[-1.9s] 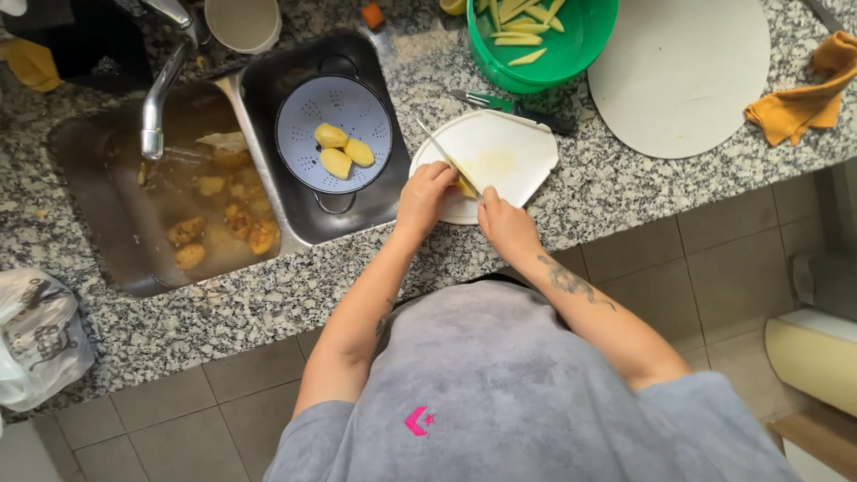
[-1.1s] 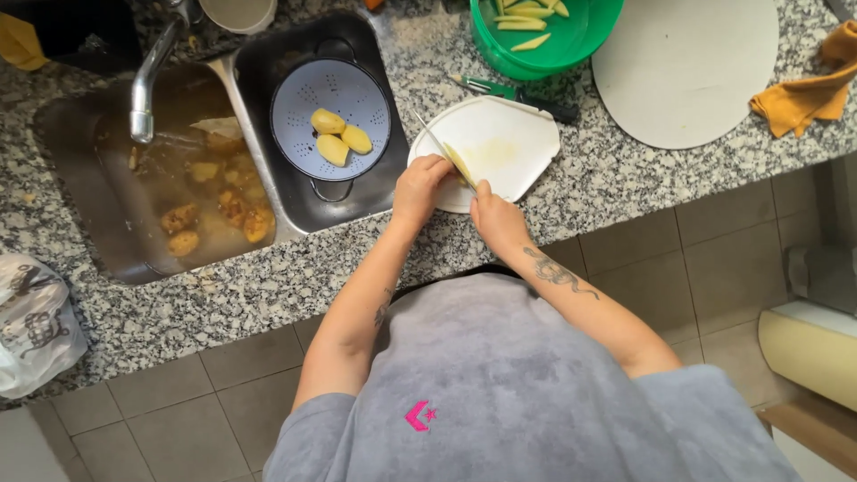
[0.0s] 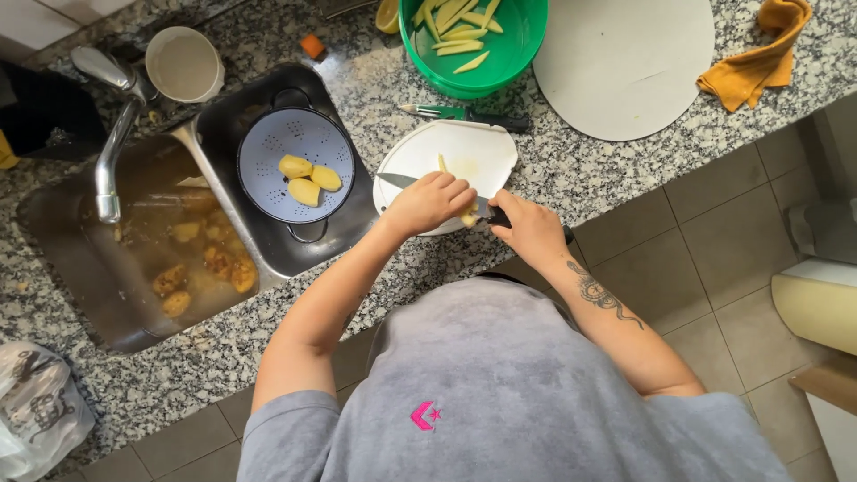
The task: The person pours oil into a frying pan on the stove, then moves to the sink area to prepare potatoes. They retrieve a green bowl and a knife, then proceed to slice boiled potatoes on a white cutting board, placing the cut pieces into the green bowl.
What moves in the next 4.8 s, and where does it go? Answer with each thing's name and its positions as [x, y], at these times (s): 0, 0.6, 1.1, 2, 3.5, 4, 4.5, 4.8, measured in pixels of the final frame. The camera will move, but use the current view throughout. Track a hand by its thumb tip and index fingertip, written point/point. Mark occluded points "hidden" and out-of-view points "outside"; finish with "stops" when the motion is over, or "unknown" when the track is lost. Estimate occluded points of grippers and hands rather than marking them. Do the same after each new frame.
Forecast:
large kitchen knife with black handle: [469, 204] [561, 151] [519, 163] [490, 161] [435, 174] [426, 180] stops
bunch of potato strips: [458, 198] [448, 165] [440, 37] hidden hidden hidden hidden hidden
peeled potato: [304, 191] [304, 191] [304, 191] [357, 179] [428, 186] [425, 189] stops
left hand: [466, 215]/[465, 193] [439, 162]/[449, 158] [471, 65]/outside [363, 195]/[335, 154] [430, 195]/[419, 180] [429, 194]/[416, 179] [429, 197]/[416, 185] [429, 196]/[415, 187]
right hand: [497, 232]/[496, 206] [576, 197]/[590, 180] [542, 197]/[551, 184] [500, 204]/[512, 192] [451, 217]/[459, 223] [440, 216]/[448, 218] [441, 220]/[450, 225] [437, 220]/[447, 218]

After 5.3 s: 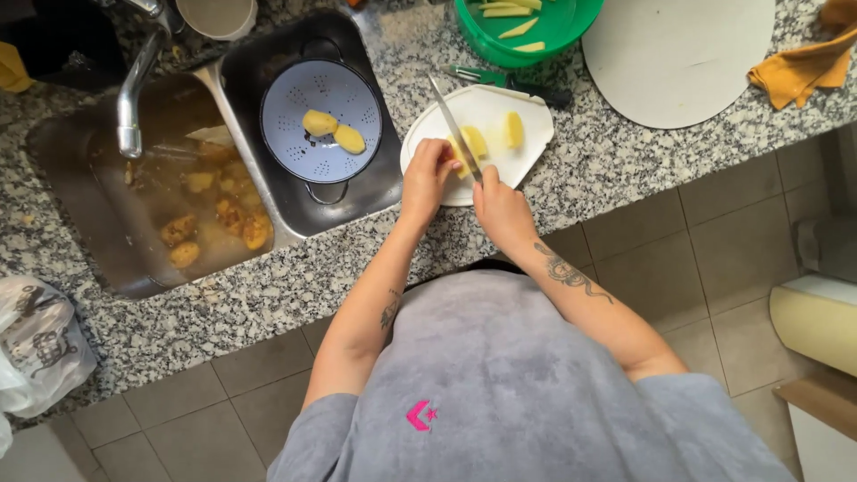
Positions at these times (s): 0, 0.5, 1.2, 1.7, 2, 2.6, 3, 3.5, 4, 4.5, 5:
large kitchen knife with black handle: [462, 145] [456, 155] [483, 164] [505, 155] [525, 161] [492, 183] [491, 182] [477, 174] [474, 169] [469, 173] [465, 170]
potato slice: hidden hidden hidden [485, 131] [498, 146] [471, 144] stops
left hand: [462, 163]/[450, 155] [457, 163]/[449, 157] [467, 175]/[464, 152] [490, 156]/[505, 129] [506, 157]/[515, 140] [450, 189]/[458, 164] [466, 177]/[459, 160] [464, 174]/[459, 157] [464, 174]/[455, 159] [463, 168]/[452, 161] [458, 167]/[449, 163]
right hand: [474, 187]/[483, 191] [465, 189]/[474, 184] [486, 185]/[484, 165] [519, 176]/[517, 148] [539, 186]/[536, 150] [506, 215]/[510, 204] [506, 217]/[510, 206] [488, 205]/[495, 204] [485, 202]/[491, 204] [478, 199]/[484, 202] [474, 199]/[481, 203]

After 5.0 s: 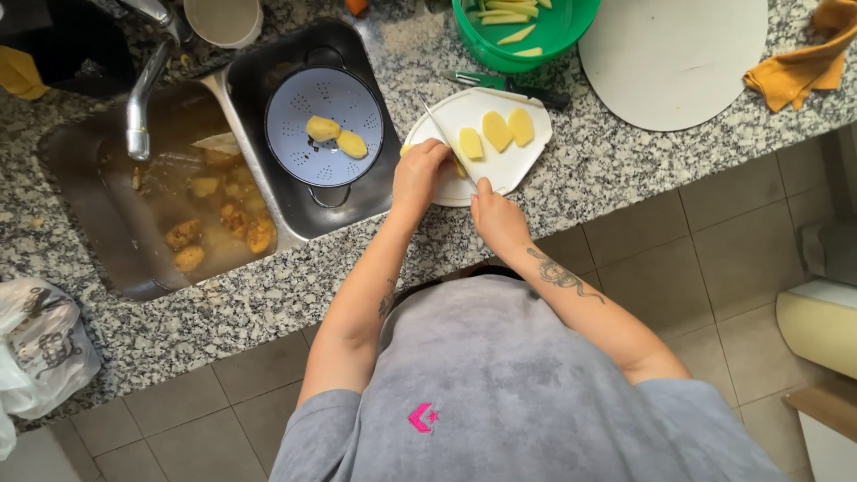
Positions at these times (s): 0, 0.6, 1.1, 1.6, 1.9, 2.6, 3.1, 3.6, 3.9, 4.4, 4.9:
large kitchen knife with black handle: [463, 166] [475, 152] [481, 158] [481, 162] [481, 162] [514, 126] [550, 47] [651, 54] [615, 75] [500, 169] [484, 175]
peeled potato: [455, 165] [454, 159] [463, 158] [464, 162] [468, 160] [502, 119] [540, 27] outside outside hidden hidden
potato slice: [406, 150] [406, 150] [406, 150] [406, 150] [406, 150] [406, 150] [406, 150] [406, 150] [406, 150] [428, 157] [457, 155]
left hand: [456, 164]/[448, 160] [454, 160]/[454, 150] [455, 161]/[458, 151] [455, 167]/[454, 159] [461, 158]/[456, 155] [459, 163]/[462, 154] [551, 58]/[559, 48] outside [431, 81]/[431, 64] [437, 174]/[420, 141] [458, 166]/[452, 142]
right hand: [472, 195]/[479, 199] [487, 187]/[495, 193] [490, 192]/[500, 196] [494, 196]/[503, 197] [493, 196]/[504, 197] [525, 167]/[544, 146] [554, 91]/[583, 58] [646, 88]/[675, 65] [615, 124]/[636, 105] [517, 201]/[522, 191] [497, 202]/[504, 200]

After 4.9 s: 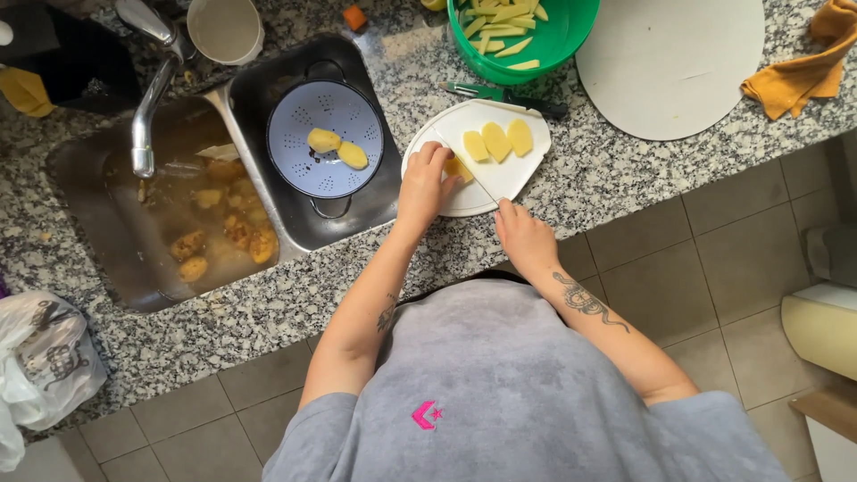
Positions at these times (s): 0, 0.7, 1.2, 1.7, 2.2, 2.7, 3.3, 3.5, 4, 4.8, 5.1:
large kitchen knife with black handle: [483, 189] [457, 161] [452, 162] [450, 161] [447, 160] [505, 125] [621, 99] [668, 90] outside [663, 73] [650, 91]
green plastic bowl: [522, 16] [522, 16] [522, 16] [522, 16] [522, 16] [522, 16] [522, 16] [522, 16] outside stops
lemon half: [434, 3] [434, 3] [434, 3] [434, 3] [434, 3] [434, 3] [434, 3] [434, 3] [434, 3] [437, 3] outside
potato slice: [457, 169] [455, 169] [455, 172] [451, 167] [447, 160] [490, 113] outside outside hidden hidden hidden
left hand: [457, 180]/[451, 157] [455, 178]/[447, 160] [451, 173]/[445, 158] [449, 169]/[441, 155] [448, 166]/[436, 151] [449, 154]/[447, 147] outside [463, 51]/[461, 24] [447, 151]/[442, 115] [436, 13]/outside outside
right hand: [496, 216]/[503, 213] [471, 194]/[479, 195] [466, 189]/[474, 188] [462, 188]/[470, 185] [459, 192]/[468, 192] [517, 165]/[530, 136] [636, 138]/[654, 109] [632, 118]/[641, 135] [575, 19]/[586, 15] [619, 97]/[626, 113] [613, 111]/[623, 128]

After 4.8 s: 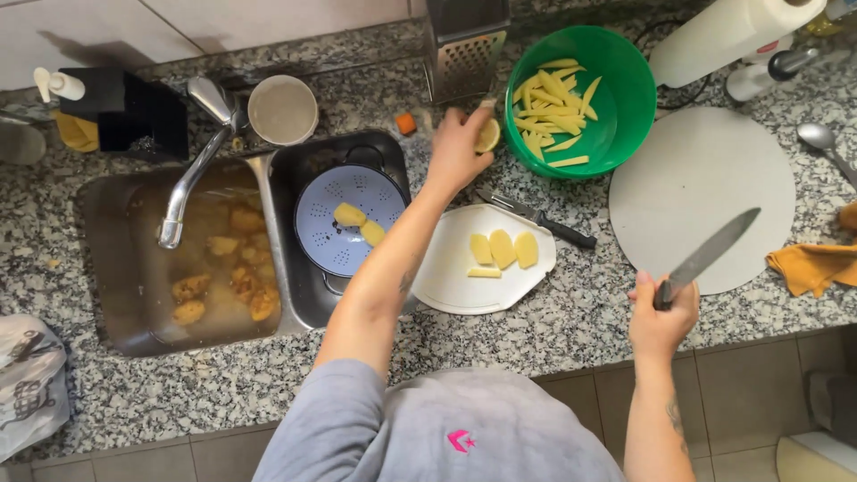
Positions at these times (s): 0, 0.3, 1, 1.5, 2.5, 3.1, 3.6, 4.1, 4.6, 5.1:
large kitchen knife with black handle: [694, 265] [678, 277] [552, 276] [609, 316] [590, 300] [492, 296] [472, 280] [462, 266] [458, 261] [520, 281]
lemon half: [486, 135] [372, 86] stops
potato slice: [481, 249] [481, 249] [481, 249] [481, 249] [484, 254] [459, 262] [460, 267] [462, 265] [460, 265] [470, 271]
left hand: [484, 149]/[487, 109] [389, 103]/[368, 67] [474, 285]/[468, 275] [491, 227]/[493, 219] [478, 249]/[490, 238] [457, 275]/[460, 269] [459, 273]/[455, 268] [460, 275]/[453, 271] [455, 273]/[451, 271] [467, 276]/[470, 265]
right hand: [647, 273]/[652, 291] [639, 285]/[647, 304] [541, 305]/[557, 314] [582, 330]/[596, 345] [572, 318]/[587, 327] [505, 332]/[509, 325] [477, 311]/[486, 312] [468, 301]/[478, 301] [469, 299]/[478, 299] [526, 317]/[542, 309]

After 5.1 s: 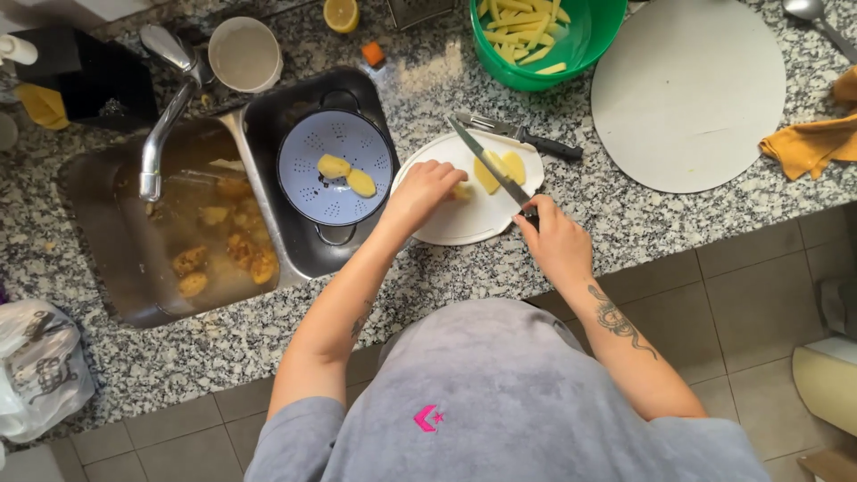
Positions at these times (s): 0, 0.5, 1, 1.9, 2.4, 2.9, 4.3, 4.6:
large kitchen knife with black handle: [508, 183] [545, 156] [564, 122] [557, 119] [660, 155] [656, 89] [581, 42] [646, 27]
green plastic bowl: [548, 20] [548, 20] [548, 20] [531, 10] [505, 31] [460, 48] [463, 46] [526, 19]
black-handled vegetable peeler: [522, 137] [522, 137] [522, 137] [522, 137] [611, 128] [654, 112] stops
potato slice: [459, 191] [533, 129] [550, 91] [517, 29] hidden hidden hidden hidden
left hand: [456, 193]/[457, 181] [460, 194]/[455, 189] [538, 85]/[536, 80] [482, 64]/[488, 62] [457, 83]/[454, 80] [408, 105]/[412, 96] [412, 100]/[383, 70] [471, 75]/[443, 42]
right hand: [517, 218]/[533, 208] [547, 196]/[578, 170] [562, 163]/[590, 133] [559, 154]/[574, 146] [643, 180]/[669, 171] [631, 136]/[647, 134] [585, 91]/[597, 85] [628, 82]/[647, 68]

